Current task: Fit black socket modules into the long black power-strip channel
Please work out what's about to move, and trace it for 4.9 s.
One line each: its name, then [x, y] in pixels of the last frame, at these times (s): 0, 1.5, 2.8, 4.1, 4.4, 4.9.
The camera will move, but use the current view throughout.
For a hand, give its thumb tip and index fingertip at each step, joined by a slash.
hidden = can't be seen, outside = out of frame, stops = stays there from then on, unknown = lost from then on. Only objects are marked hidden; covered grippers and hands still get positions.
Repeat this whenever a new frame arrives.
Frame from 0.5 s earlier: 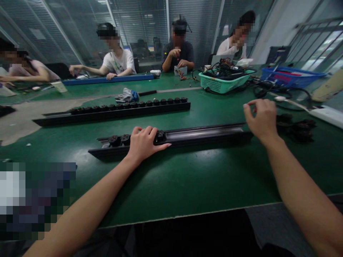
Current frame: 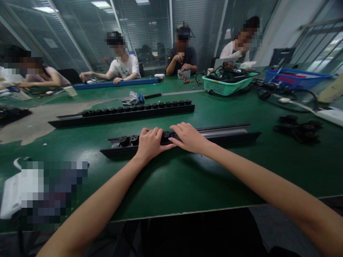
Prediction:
black socket module: [169, 135] [170, 135] [176, 134] [181, 133] stops
right hand: [170, 140]/[171, 133] [167, 138]/[170, 135] [173, 138]/[175, 134] [178, 136]/[180, 133] [179, 136]/[181, 133] [181, 136]/[183, 133]

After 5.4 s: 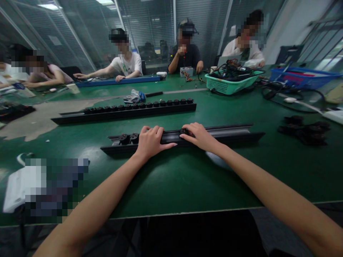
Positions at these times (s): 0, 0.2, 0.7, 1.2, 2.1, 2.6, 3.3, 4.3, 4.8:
black socket module: [184, 132] [185, 132] [186, 132] [186, 131] [190, 131] [191, 131] [192, 131] [196, 130] [196, 130]
right hand: [181, 136]/[182, 133] [182, 135]/[182, 132] [182, 135]/[183, 132] [181, 135]/[184, 132] [184, 134]/[187, 131] [185, 134]/[188, 132] [187, 134]/[190, 131] [190, 133]/[194, 131] [191, 133]/[195, 130]

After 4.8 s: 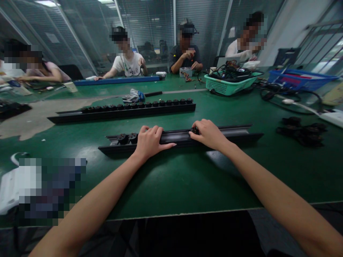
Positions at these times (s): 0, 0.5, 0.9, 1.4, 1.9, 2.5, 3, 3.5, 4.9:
black socket module: [195, 131] [197, 130] [198, 130] [200, 131] [201, 130] [202, 129] [206, 129] [206, 130] [214, 129]
right hand: [190, 133]/[193, 131] [191, 133]/[195, 130] [193, 132]/[196, 130] [194, 132]/[198, 130] [195, 131]/[199, 129] [197, 131]/[200, 129] [200, 131]/[204, 129] [201, 134]/[202, 130] [207, 129]/[211, 129]

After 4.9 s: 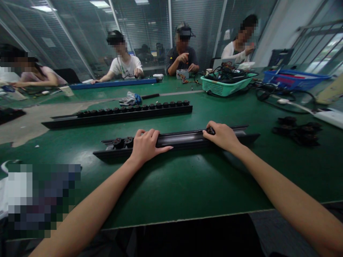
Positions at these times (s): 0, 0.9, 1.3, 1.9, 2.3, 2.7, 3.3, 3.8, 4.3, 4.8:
black socket module: [211, 131] [215, 130] [217, 130] [220, 128] [223, 127] [223, 128] [225, 128] [228, 127] [230, 127] [233, 126]
right hand: [204, 131]/[208, 131] [209, 131]/[212, 131] [210, 131]/[214, 130] [213, 131]/[217, 130] [215, 130]/[219, 130] [216, 130]/[220, 129] [218, 130]/[222, 129] [221, 129]/[225, 129] [222, 129]/[227, 129] [226, 129]/[230, 128]

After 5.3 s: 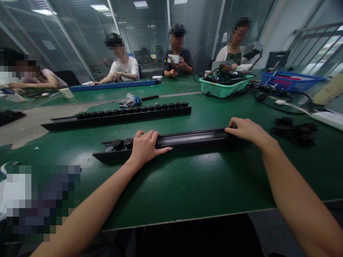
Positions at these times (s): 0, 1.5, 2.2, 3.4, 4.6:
black socket module: [233, 127] [237, 126] [242, 126] hidden hidden
left hand: [170, 149]/[159, 139] [170, 149]/[159, 138] [170, 149]/[159, 138] [170, 149]/[159, 138] [153, 134]/[140, 133]
right hand: [225, 129]/[230, 129] [229, 128]/[234, 128] [233, 128]/[238, 127] unknown

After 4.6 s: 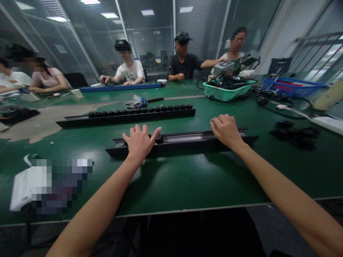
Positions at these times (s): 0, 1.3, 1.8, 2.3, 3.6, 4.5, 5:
black socket module: [159, 138] [167, 138] [171, 137] [168, 137] [174, 136] [177, 135] [181, 134]
black socket module: [128, 143] hidden [137, 141] stops
left hand: [161, 131]/[149, 131] [161, 133]/[156, 136] [163, 135]/[159, 137] stops
right hand: [213, 124]/[211, 124] [167, 142]/[169, 134] [167, 140]/[168, 134] [165, 139]/[167, 136] [171, 140]/[172, 136] [174, 140]/[174, 136] [177, 140]/[177, 136]

